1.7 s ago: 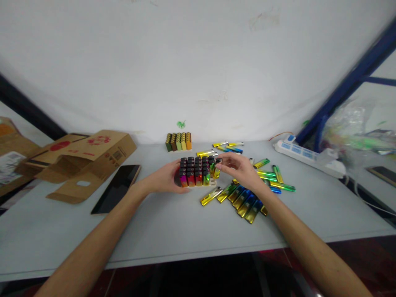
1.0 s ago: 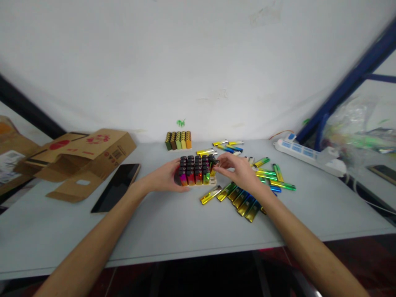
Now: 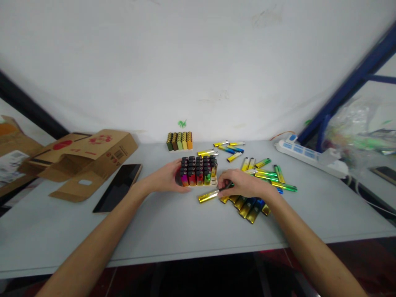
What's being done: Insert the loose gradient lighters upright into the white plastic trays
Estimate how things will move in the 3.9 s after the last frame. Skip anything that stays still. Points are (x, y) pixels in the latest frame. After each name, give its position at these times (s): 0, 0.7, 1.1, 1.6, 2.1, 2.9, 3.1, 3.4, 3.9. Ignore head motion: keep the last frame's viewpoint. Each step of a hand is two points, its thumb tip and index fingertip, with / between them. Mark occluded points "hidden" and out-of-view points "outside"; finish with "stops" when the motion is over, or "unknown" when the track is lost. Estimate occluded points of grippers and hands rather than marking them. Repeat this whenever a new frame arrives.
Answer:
shiny gold gradient lighter: (210, 196) (233, 167) (230, 161) (237, 159) (230, 160) (215, 172) stops
right hand: (217, 197)/(221, 192) (228, 152)/(225, 153) (226, 152)/(224, 161) (229, 157)/(232, 166) (226, 153)/(226, 158) (216, 172)/(218, 166) (216, 171)/(217, 166) (216, 173)/(217, 170) (214, 176)/(218, 174)

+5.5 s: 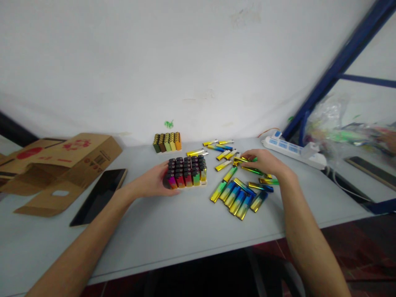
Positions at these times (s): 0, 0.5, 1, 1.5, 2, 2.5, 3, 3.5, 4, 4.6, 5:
tray filled with multicolored lighters: (187, 172) (187, 172) (187, 172) (187, 172) (187, 172) (187, 172) (187, 172) (187, 172) (187, 172) (188, 171) (181, 165)
green-gold gradient lighter: (246, 160) (246, 148) (246, 147) (225, 156) (228, 159) (218, 163) (208, 173) (207, 175) (204, 176) (204, 175) (199, 167)
left hand: (179, 192)/(184, 168) (179, 191)/(183, 169) (179, 191)/(184, 169) (178, 191)/(182, 170) (178, 191)/(182, 171) (179, 191)/(183, 170) (180, 192)/(185, 168) (179, 191)/(185, 168) (180, 192)/(185, 168) (182, 191)/(184, 166) (177, 184)/(177, 160)
right hand: (241, 164)/(240, 161) (243, 151)/(242, 154) (241, 144)/(246, 151) (219, 154)/(225, 164) (217, 157)/(229, 166) (213, 159)/(214, 165) (207, 172)/(211, 165) (207, 176)/(211, 171) (200, 181)/(210, 177) (201, 188)/(201, 152) (195, 181)/(196, 145)

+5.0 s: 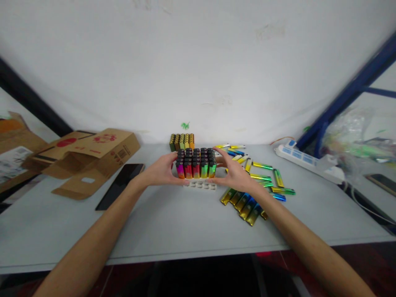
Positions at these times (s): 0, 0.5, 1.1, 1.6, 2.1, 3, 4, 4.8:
tray filled with multicolored lighters: (196, 164) (165, 156) (174, 159) (185, 155) stops
white plastic tray: (200, 185) (200, 185) (200, 185) (203, 180) (198, 183) (200, 183) (205, 178) (210, 178)
green-gold gradient lighter: (212, 168) (180, 159) (187, 161) (198, 158) stops
silver-gold gradient lighter: hidden hidden hidden hidden (211, 157) (229, 152) (230, 160) (222, 160)
right hand: (208, 181)/(211, 147) (176, 171)/(177, 140) (185, 171)/(183, 146) (202, 198)/(204, 172) (215, 159)/(210, 158) (232, 148)/(230, 150) (229, 148)/(229, 167) (222, 154)/(215, 159)

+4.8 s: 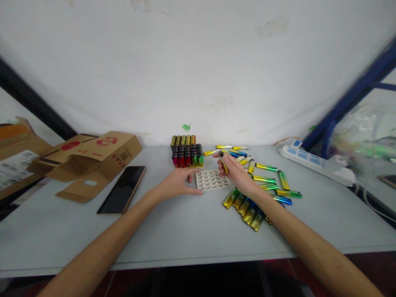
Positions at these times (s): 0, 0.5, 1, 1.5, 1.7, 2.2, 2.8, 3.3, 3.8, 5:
silver-gold gradient lighter: (223, 163) (206, 171) (201, 170) stops
silver-gold gradient lighter: (239, 170) (239, 170) (239, 170) (237, 171) (237, 171) (238, 165) (235, 161) (235, 158) (238, 161) (205, 173)
left hand: (203, 193)/(202, 172) (209, 197)/(206, 179) (209, 197)/(200, 183) (208, 194)/(193, 183) (205, 196)/(191, 183) (206, 195)/(192, 184) (206, 195)/(192, 184) (206, 195)/(192, 184) (206, 195)/(191, 184) (208, 196)/(197, 183)
right hand: (223, 156)/(217, 161) (205, 171)/(207, 165) (202, 173)/(201, 168) (218, 169)/(216, 170) (237, 170)/(233, 170) (241, 168)/(238, 166) (235, 153)/(231, 158) (227, 155)/(238, 166) (229, 159)/(239, 169) (204, 176)/(205, 171)

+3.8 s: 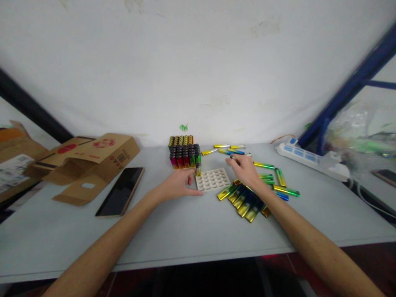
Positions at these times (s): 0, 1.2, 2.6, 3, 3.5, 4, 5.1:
silver-gold gradient lighter: (235, 160) (202, 173) stops
silver-gold gradient lighter: (242, 159) (242, 159) (242, 159) (242, 159) (234, 161) (237, 155) (229, 154)
right hand: (226, 158)/(236, 168) (202, 175)/(203, 170) (201, 175)/(203, 170) (212, 167)/(214, 167) (232, 161)/(230, 160) (224, 155)/(229, 156) (224, 154)/(228, 152)

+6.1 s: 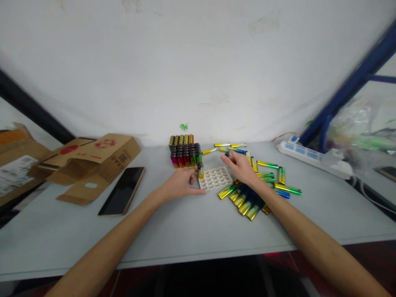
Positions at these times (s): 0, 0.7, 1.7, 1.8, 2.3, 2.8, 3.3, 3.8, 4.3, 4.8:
silver-gold gradient lighter: (230, 158) (204, 174) (201, 175) stops
silver-gold gradient lighter: (254, 164) (254, 164) (254, 164) (254, 164) (249, 154) (242, 155) (232, 152) (230, 161) (221, 159) (204, 178)
right hand: (220, 155)/(230, 164) (204, 175)/(205, 175) (202, 181)/(204, 179) (206, 178)/(209, 176) (246, 157)/(246, 149) (239, 158)/(240, 158) (227, 149)/(231, 159) (221, 156)/(231, 169) (216, 158)/(215, 161) (203, 180)/(205, 172)

